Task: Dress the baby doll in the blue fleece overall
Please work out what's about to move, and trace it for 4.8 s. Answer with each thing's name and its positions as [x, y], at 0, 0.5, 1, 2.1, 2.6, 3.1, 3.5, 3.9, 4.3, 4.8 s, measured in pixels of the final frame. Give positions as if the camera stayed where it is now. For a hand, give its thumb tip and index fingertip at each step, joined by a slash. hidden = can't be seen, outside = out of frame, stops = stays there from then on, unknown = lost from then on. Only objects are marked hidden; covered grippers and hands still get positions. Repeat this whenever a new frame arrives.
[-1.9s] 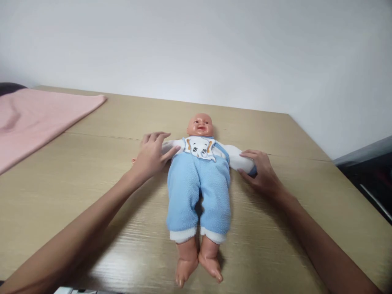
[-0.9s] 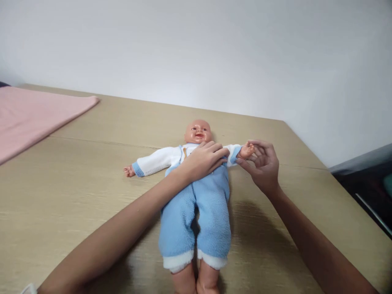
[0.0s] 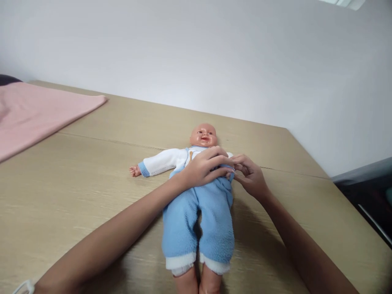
left hand: [232, 171]/[234, 168] [230, 162]/[225, 161] [224, 163]/[224, 161] [223, 153]/[224, 153] [220, 151]/[223, 150] [217, 154]/[223, 152] [216, 155]/[223, 155] [219, 155]/[224, 154] [221, 157]/[221, 156] [182, 167]/[182, 169]
right hand: [229, 171]/[231, 165] [235, 168]/[232, 171] [237, 163]/[237, 166] unknown

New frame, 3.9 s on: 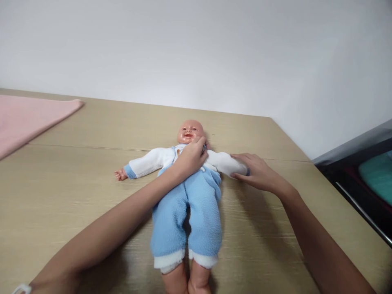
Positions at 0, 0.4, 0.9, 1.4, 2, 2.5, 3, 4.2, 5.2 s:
left hand: [204, 150]/[208, 148] [202, 151]/[203, 150] [165, 166]/[166, 168] [163, 168]/[161, 172] [163, 162]/[160, 168] [168, 167]/[164, 165] [174, 276]/[164, 234] [159, 262]/[164, 234] [224, 168]/[226, 155]
right hand: [232, 171]/[229, 159] [211, 167]/[214, 174] [215, 166]/[217, 172] [214, 167]/[214, 172] [216, 167]/[216, 171] [216, 167]/[215, 170] [210, 262]/[220, 221] [253, 213]/[252, 195] [238, 177]/[239, 161]

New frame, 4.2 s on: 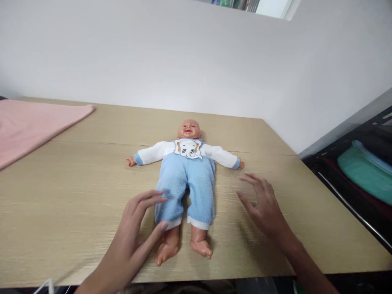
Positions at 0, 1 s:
left hand: [163, 220]/[167, 199] [216, 155]/[217, 146]
right hand: [239, 191]/[240, 177] [226, 160]/[227, 148]

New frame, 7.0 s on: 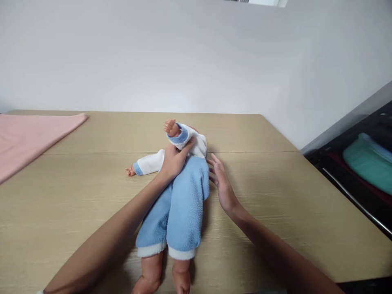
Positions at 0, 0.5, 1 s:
left hand: [196, 139]/[194, 138] [179, 157]/[177, 148] [169, 160]/[167, 166]
right hand: [216, 162]/[211, 154] [225, 153]/[216, 158] [211, 166]/[207, 168]

